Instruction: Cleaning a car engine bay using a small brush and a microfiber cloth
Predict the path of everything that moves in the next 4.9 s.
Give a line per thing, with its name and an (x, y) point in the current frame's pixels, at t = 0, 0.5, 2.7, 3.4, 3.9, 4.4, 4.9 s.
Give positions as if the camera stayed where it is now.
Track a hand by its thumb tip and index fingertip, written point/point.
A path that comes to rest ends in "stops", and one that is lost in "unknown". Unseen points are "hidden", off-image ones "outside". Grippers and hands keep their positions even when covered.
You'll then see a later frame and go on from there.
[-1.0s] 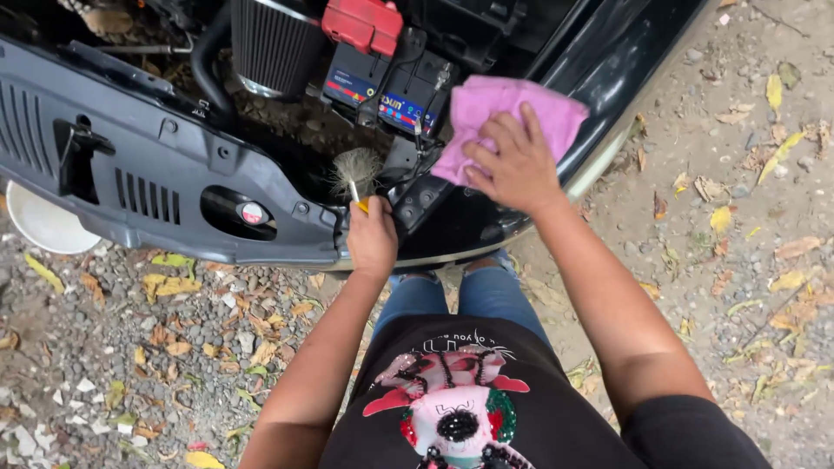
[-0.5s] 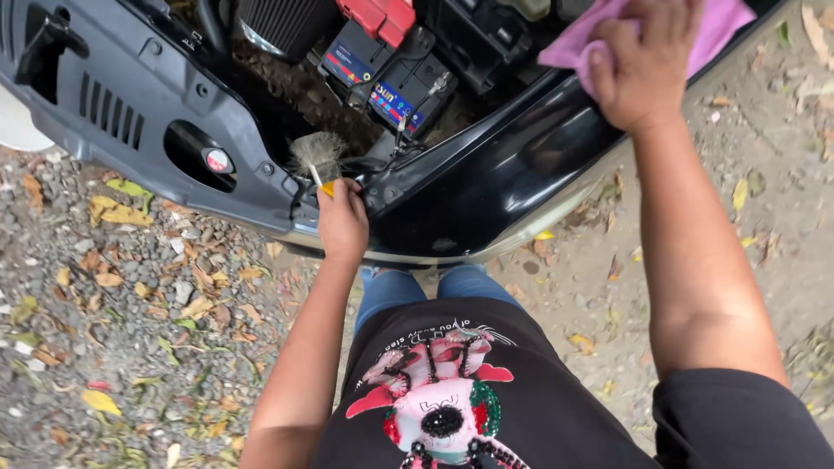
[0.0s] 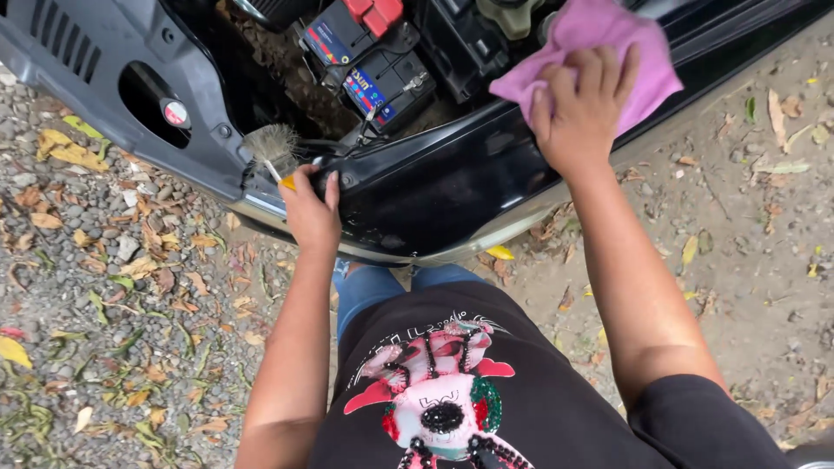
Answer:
pink microfiber cloth: (593, 68) outside (692, 121) (518, 114) (557, 91) (567, 81) (414, 157)
right hand: (547, 82)/(558, 74) outside (630, 85)/(669, 63) (476, 160)/(490, 116) (496, 123)/(511, 102) (505, 102)/(528, 94) (387, 197)/(386, 169)

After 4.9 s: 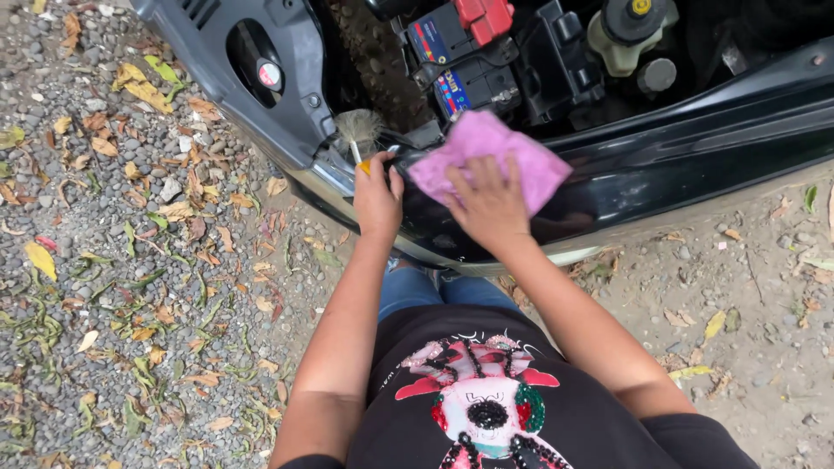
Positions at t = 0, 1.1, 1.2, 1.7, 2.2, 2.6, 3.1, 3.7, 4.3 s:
small brush with yellow handle: (360, 141) (370, 145) (370, 146) (373, 142) (373, 141) (373, 138) (302, 142) (211, 83) (201, 60)
pink microfiber cloth: (489, 165) (570, 151) (511, 165) (565, 155) (465, 175) (488, 169) (399, 183) (386, 188) (345, 184)
left hand: (394, 171)/(390, 157) (394, 173)/(395, 153) (395, 173)/(395, 154) (393, 174)/(396, 154) (391, 173)/(397, 156) (386, 171)/(397, 154) (320, 172)/(329, 151) (219, 115)/(224, 92) (199, 87)/(204, 85)
right hand: (452, 197)/(458, 170) (515, 164)/(537, 152) (465, 185)/(479, 166) (516, 171)/(532, 153) (426, 194)/(437, 176) (455, 199)/(452, 177) (379, 222)/(363, 204) (367, 200)/(352, 191) (333, 196)/(314, 181)

